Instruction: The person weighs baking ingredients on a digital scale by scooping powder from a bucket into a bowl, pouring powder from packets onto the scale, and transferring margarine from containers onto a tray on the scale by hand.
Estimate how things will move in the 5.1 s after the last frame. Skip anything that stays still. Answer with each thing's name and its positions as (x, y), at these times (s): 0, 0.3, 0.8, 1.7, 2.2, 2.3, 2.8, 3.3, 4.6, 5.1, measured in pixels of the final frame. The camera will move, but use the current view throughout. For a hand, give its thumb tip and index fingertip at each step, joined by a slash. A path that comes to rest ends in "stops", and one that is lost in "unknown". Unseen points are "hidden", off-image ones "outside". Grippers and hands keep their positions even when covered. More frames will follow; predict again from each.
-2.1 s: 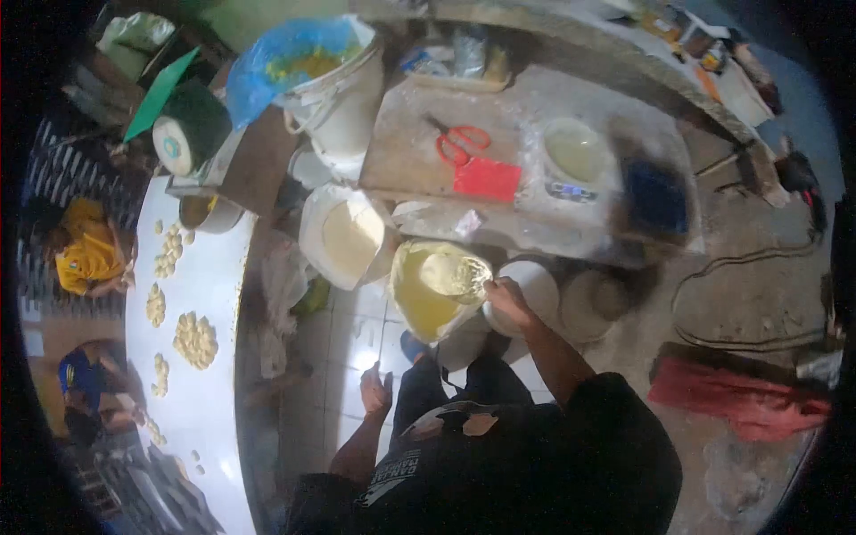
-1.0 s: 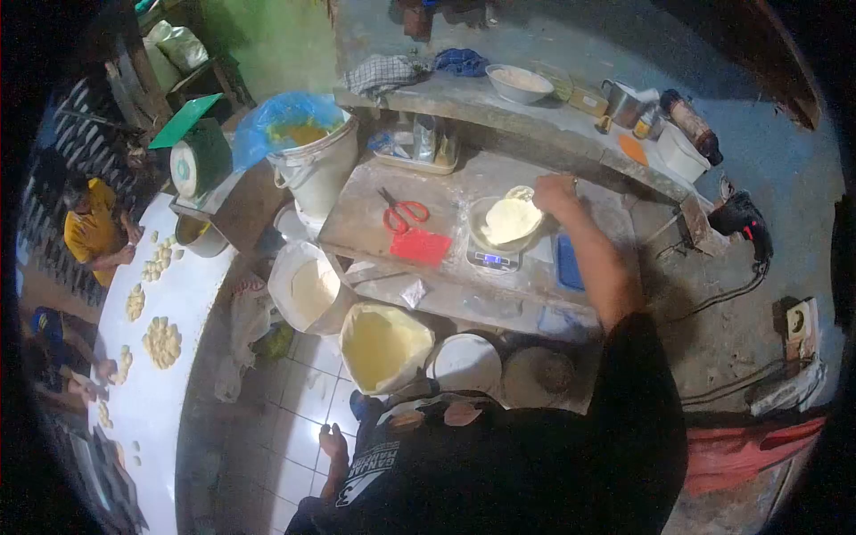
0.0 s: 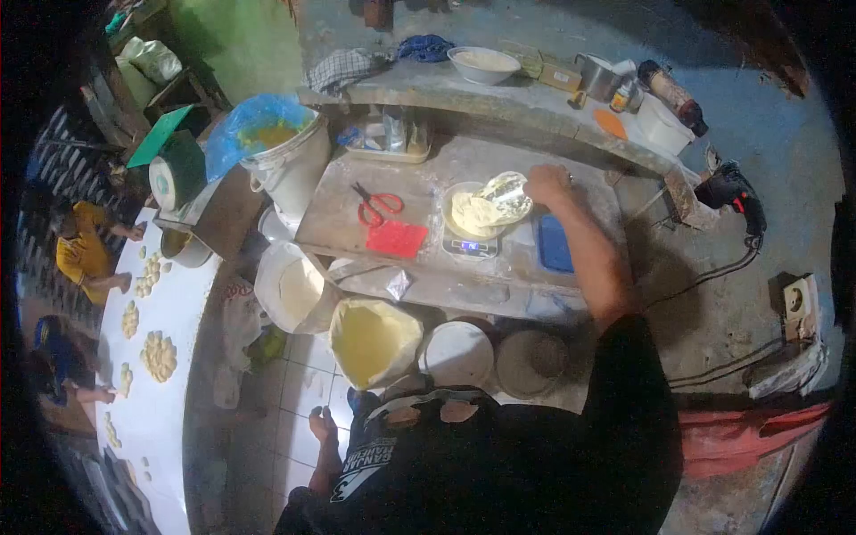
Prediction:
metal scoop: (502, 199) (515, 196) (524, 197) (520, 196) (521, 199) (520, 201) (522, 200) (530, 201) (429, 318) (363, 355)
left hand: (325, 406)/(321, 406) (325, 416)/(322, 418) (324, 423)/(320, 424) (325, 423)/(326, 426) (324, 423)/(324, 426) (323, 421)/(323, 424) (318, 390)/(310, 384) (372, 288)/(371, 270) (314, 414)/(310, 409) (293, 439)/(291, 437)
right hand: (536, 185)/(537, 182) (550, 187)/(555, 185) (555, 195)/(561, 204) (549, 195)/(558, 200) (550, 200)/(556, 209) (550, 201)/(557, 210) (552, 202)/(560, 211) (560, 203)/(564, 211) (453, 316)/(458, 322) (364, 353)/(371, 355)

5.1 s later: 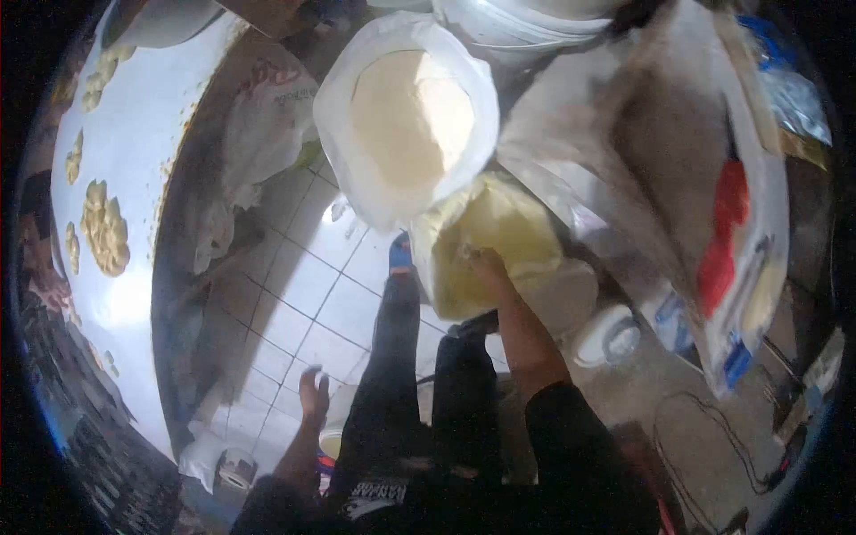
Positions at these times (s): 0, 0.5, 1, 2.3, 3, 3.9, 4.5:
white round bucket lid: (562, 297) (562, 297) (562, 297) (548, 334) (527, 327) (526, 316) (527, 316)
left hand: (325, 377)/(320, 368) (313, 414)/(306, 409) (339, 367)/(333, 356) (525, 318)/(526, 306) (513, 320)/(532, 308) (514, 319)/(526, 303) (510, 319)/(527, 303)
right hand: (468, 260)/(474, 263) (444, 228)/(446, 228) (453, 263)/(455, 255) (618, 352)/(613, 342) (537, 277)/(538, 275) (523, 257)/(519, 254) (538, 255)/(534, 248)

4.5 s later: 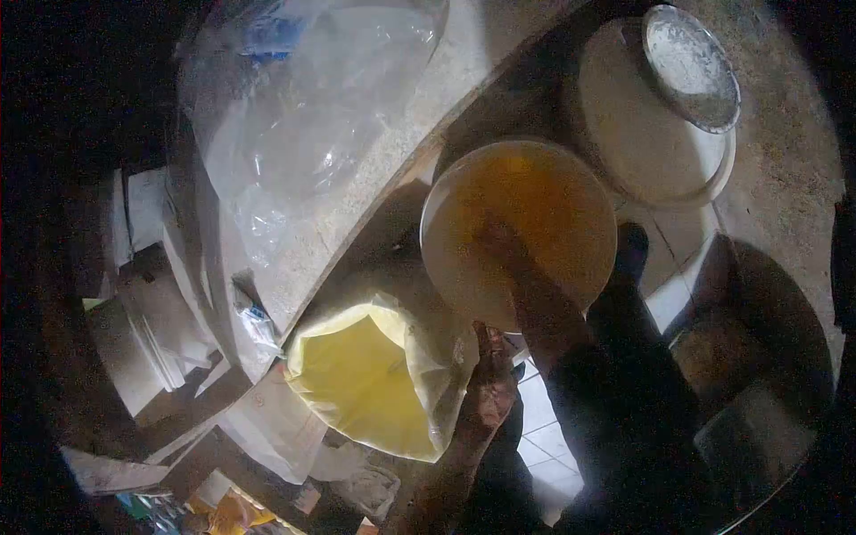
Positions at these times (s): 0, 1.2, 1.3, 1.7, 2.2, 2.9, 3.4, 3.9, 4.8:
white round bucket lid: (508, 350) outside outside outside outside outside outside outside outside
left hand: (515, 362)/(492, 333) outside/(400, 534) outside outside outside outside outside outside outside

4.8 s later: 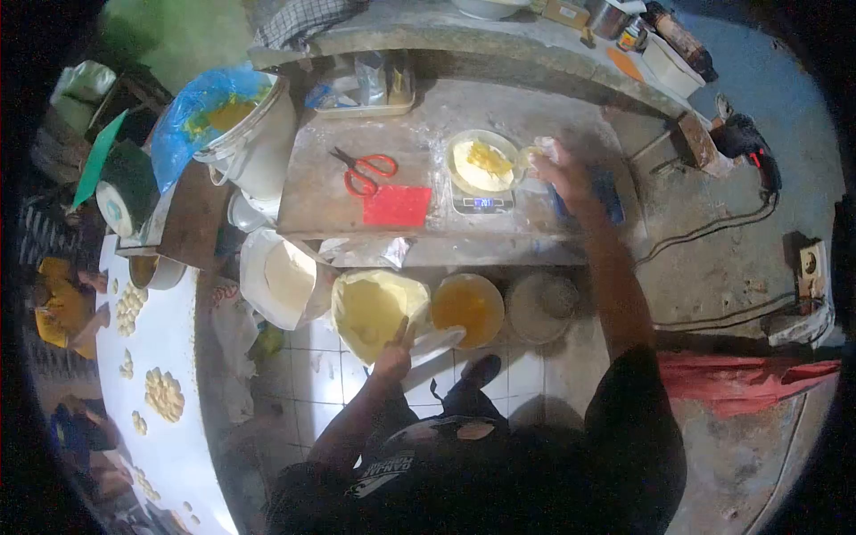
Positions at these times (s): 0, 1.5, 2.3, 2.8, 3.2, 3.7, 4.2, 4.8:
white round bucket lid: (436, 345) (442, 349) (436, 344) (439, 356) (467, 331) (467, 310) (468, 312) (480, 316)
small clear plastic wrap: (539, 154) (535, 176) (579, 185) (492, 310) hidden hidden hidden hidden
left hand: (405, 350)/(411, 324) (410, 359)/(421, 330) (404, 354)/(414, 327) (422, 352)/(422, 334) (453, 322)/(446, 306) (446, 303)/(442, 290) (445, 307)/(441, 294) (456, 268)/(454, 266)
right hand: (536, 160)/(539, 146) (533, 183)/(535, 175) (582, 191)/(582, 178) (490, 307)/(491, 305) (517, 310)/(523, 304) (526, 332)/(529, 327) (529, 307)/(532, 305) (524, 405)/(526, 400)

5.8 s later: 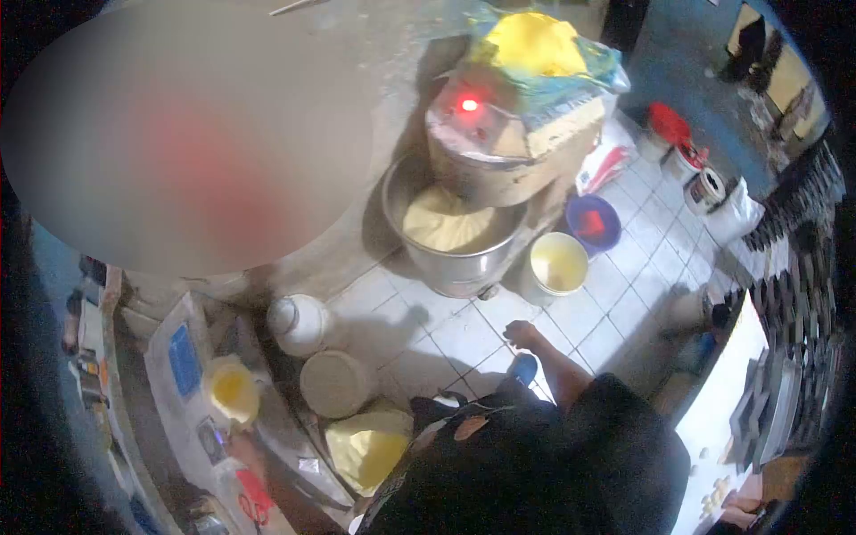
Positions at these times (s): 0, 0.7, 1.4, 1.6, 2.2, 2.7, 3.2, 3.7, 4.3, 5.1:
translucent plastic weighing bowl: (233, 391) (549, 252) (546, 288) (534, 305) (550, 287) (556, 306) (445, 357) (285, 363) (188, 400) (161, 397)
blue plastic tray: (185, 361) (185, 361) (185, 361) (185, 361) (185, 361) (185, 361) (185, 361) (185, 361) (185, 361) (180, 379)
lump of yellow margarine: (231, 391) (554, 248) (554, 284) hidden hidden hidden hidden hidden hidden hidden
left hand: (236, 424)/(229, 419) (532, 257)/(529, 252) (530, 279)/(529, 280) (520, 288)/(519, 289) (538, 282)/(537, 282) (542, 302)/(541, 306) (448, 393)/(441, 384) (285, 404)/(283, 398) (182, 408)/(183, 407) (186, 400)/(188, 408)
right hand: (506, 338)/(503, 333) (628, 363)/(626, 365) (584, 399)/(584, 399) (592, 380)/(585, 385) (605, 365)/(603, 372) (620, 344)/(617, 347) (576, 330)/(573, 329) (452, 309)/(448, 307) (366, 274)/(364, 282) (313, 277)/(315, 281)

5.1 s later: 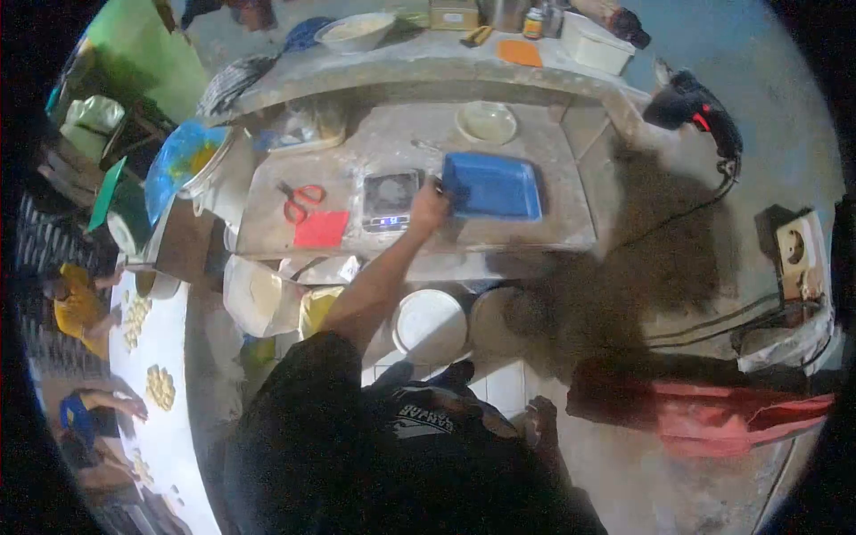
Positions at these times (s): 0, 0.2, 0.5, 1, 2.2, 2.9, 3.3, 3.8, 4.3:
blue plastic tray: (491, 186) (413, 174) (388, 182) (369, 184) hidden hidden hidden hidden hidden
left hand: (451, 193)/(442, 188) (368, 187)/(364, 184) (346, 195)/(341, 192) (364, 251)/(364, 237) outside unknown
right hand: (537, 404)/(535, 399) (527, 403)/(522, 398) (515, 412)/(504, 406) (491, 454)/(480, 447) unknown

